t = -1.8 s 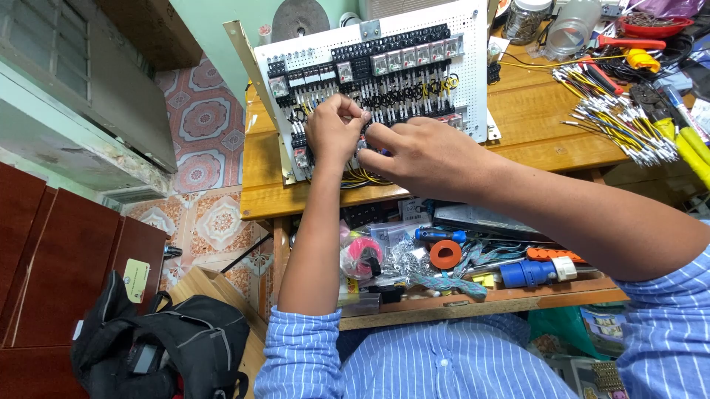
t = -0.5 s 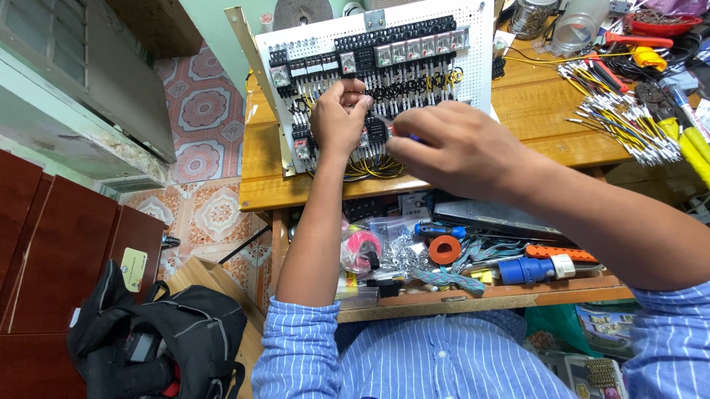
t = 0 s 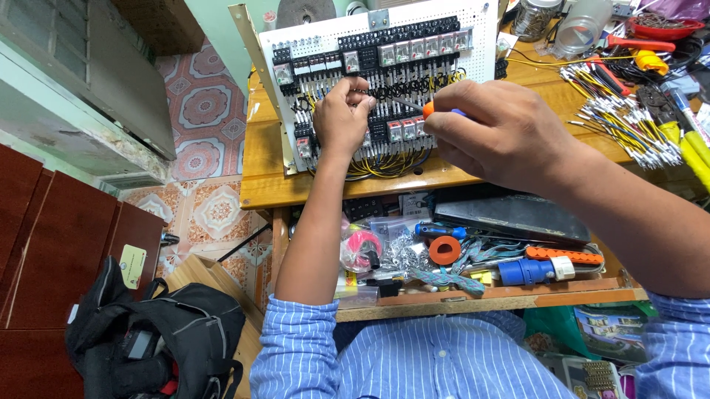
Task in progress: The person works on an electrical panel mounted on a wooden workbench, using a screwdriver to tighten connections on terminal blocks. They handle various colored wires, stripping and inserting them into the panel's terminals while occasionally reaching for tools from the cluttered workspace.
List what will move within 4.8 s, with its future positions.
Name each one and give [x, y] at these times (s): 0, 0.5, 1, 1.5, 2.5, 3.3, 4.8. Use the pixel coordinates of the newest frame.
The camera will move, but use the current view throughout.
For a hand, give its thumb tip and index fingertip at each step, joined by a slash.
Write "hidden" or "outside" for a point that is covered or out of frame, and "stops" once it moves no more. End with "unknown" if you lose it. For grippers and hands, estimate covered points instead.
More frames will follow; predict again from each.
orange and blue screwdriver: [430, 110] [431, 116] [425, 124] [428, 130] [411, 128] [398, 126] hidden
right hand: [432, 127]/[436, 124] [434, 135]/[435, 128] [428, 142]/[429, 135] [433, 147]/[433, 140] [417, 148]/[416, 141] [406, 140]/[400, 139] [387, 155]/[387, 148]

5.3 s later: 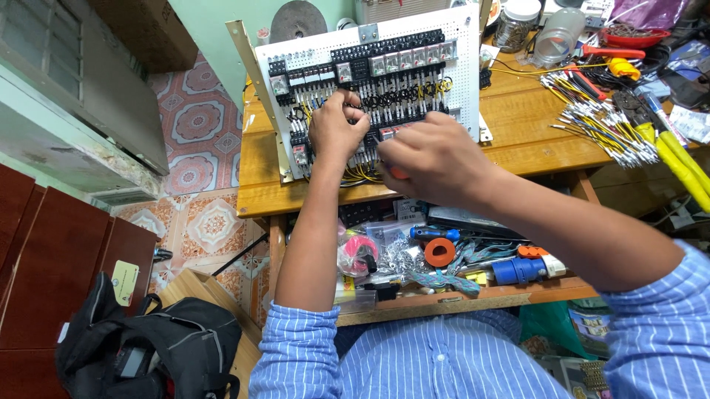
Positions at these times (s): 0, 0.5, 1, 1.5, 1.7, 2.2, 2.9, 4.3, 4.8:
orange and blue screwdriver: [396, 171] [500, 154] [497, 162] [492, 159] [491, 161] [490, 159] [489, 157] [641, 42] [579, 78]
left hand: [365, 119]/[358, 105] [364, 112]/[361, 111] [358, 112]/[359, 114] [357, 110]/[359, 113] [355, 111]/[359, 115] [359, 112]/[360, 113] [358, 116]/[359, 112] [417, 193]/[412, 192] [416, 196]/[412, 194]
right hand: [380, 165]/[387, 158] [530, 122]/[518, 133] [519, 127]/[505, 142] [517, 127]/[502, 141] [515, 128]/[502, 142] [515, 129]/[502, 142] [515, 128]/[501, 141] [611, 37]/[613, 46] [572, 94]/[594, 90]

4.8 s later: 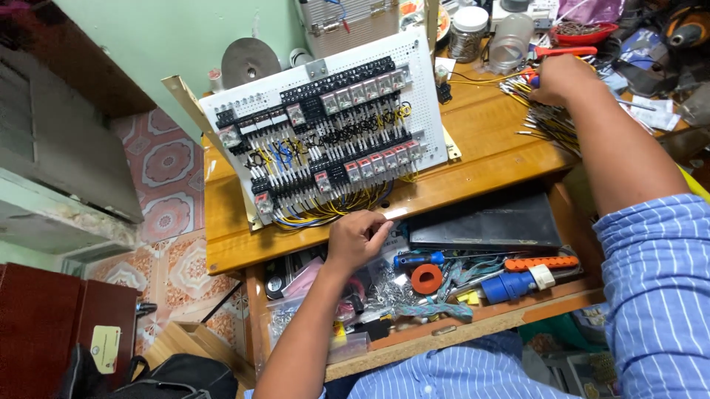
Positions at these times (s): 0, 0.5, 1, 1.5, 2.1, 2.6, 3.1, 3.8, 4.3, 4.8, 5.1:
orange and blue screwdriver: [535, 81] [527, 81] [528, 78] [563, 44] [458, 153] [409, 215] [424, 203] [416, 212] [405, 232] [412, 212] [416, 211]
short black wire with white ends: hidden hidden hidden hidden [418, 165] [380, 222] [382, 212] [378, 204] [383, 216] stops
left hand: [391, 224]/[388, 222] [390, 222]/[386, 223] [390, 221]/[385, 224] [389, 222]/[385, 224] [386, 221]/[384, 217] [382, 231]/[381, 215] [379, 229]/[379, 217] [369, 218]/[371, 214] [387, 222]/[383, 211] [384, 219]/[381, 220] [378, 214]/[379, 218]
right hand: [531, 97]/[551, 90] [531, 97]/[547, 88] [523, 92]/[547, 86] [555, 56]/[575, 44] [426, 167]/[422, 162] [393, 221]/[389, 214] [399, 204]/[399, 199] [396, 213]/[397, 207] [390, 233]/[389, 229] [387, 218]/[390, 215] [388, 213]/[389, 215]

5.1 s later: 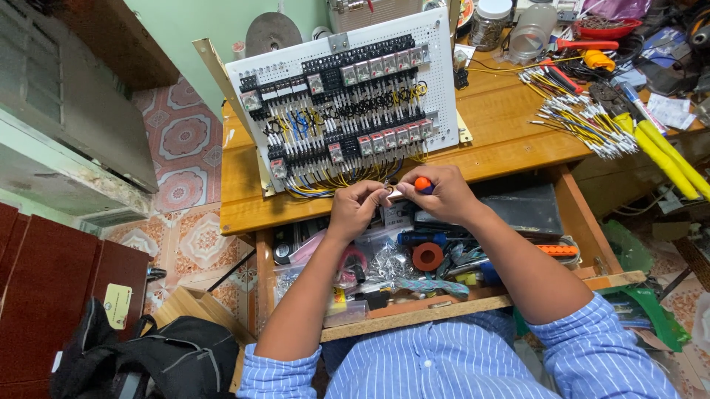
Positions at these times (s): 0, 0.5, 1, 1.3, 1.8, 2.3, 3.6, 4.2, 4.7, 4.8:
right hand: [398, 187]/[398, 189] [403, 185]/[398, 181] [402, 187]/[401, 189] [400, 188]/[400, 185] [395, 195]/[394, 188] [394, 196]/[393, 189] [391, 201]/[391, 197] [396, 192]/[396, 189] [393, 191]/[389, 178] [391, 191]/[387, 176]

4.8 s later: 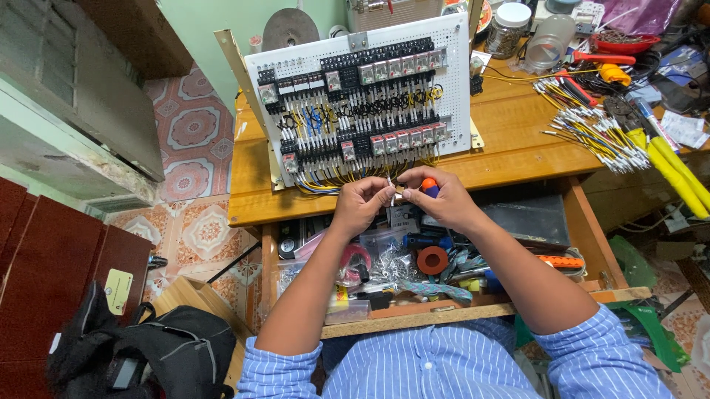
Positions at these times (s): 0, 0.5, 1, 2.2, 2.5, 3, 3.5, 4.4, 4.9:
short black wire with white ends: [395, 187] [394, 191] [398, 195] [397, 191] [395, 188] [338, 114] [333, 106] [341, 106] [342, 106]
left hand: [393, 187]/[392, 187] [394, 187]/[397, 192] [396, 197]/[396, 194] [396, 191]/[395, 192] [391, 187]/[391, 187] [343, 115]/[345, 120] [337, 110]/[334, 113] [344, 114]/[344, 113] [344, 115]/[342, 113]
right hand: [401, 192]/[398, 177] [399, 200]/[398, 187] [403, 200]/[403, 189] [401, 199]/[400, 188] [402, 187]/[402, 184] [405, 181]/[408, 183] [405, 185]/[408, 184] [403, 192]/[407, 189] [403, 194]/[406, 189]

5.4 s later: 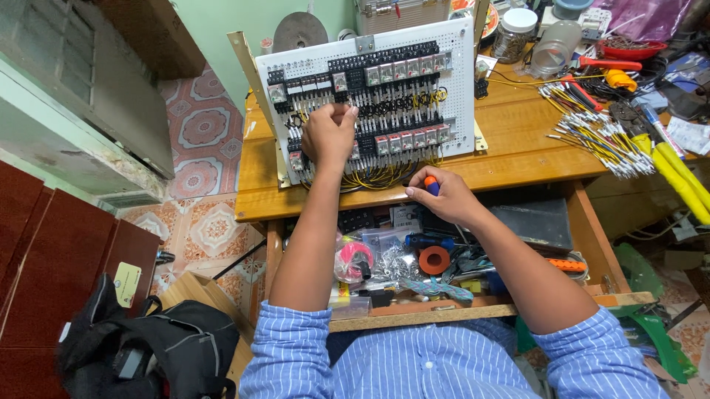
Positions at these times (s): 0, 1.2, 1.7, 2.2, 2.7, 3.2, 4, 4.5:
orange and blue screwdriver: [438, 196] [429, 122] [376, 97] [374, 101] hidden hidden [358, 91] hidden
left hand: [353, 112]/[349, 113] [356, 109]/[353, 115] [355, 108]/[353, 116] [354, 109]/[354, 118] [343, 116]/[348, 128] [350, 110]/[355, 121] [350, 109]/[353, 117] [348, 107]/[352, 112]
right hand: [408, 193]/[411, 188] [412, 116]/[421, 104] [358, 97]/[366, 90] [353, 100]/[359, 93] [333, 100]/[362, 100] [348, 101]/[346, 94] [355, 98]/[347, 95] [353, 91]/[352, 94]

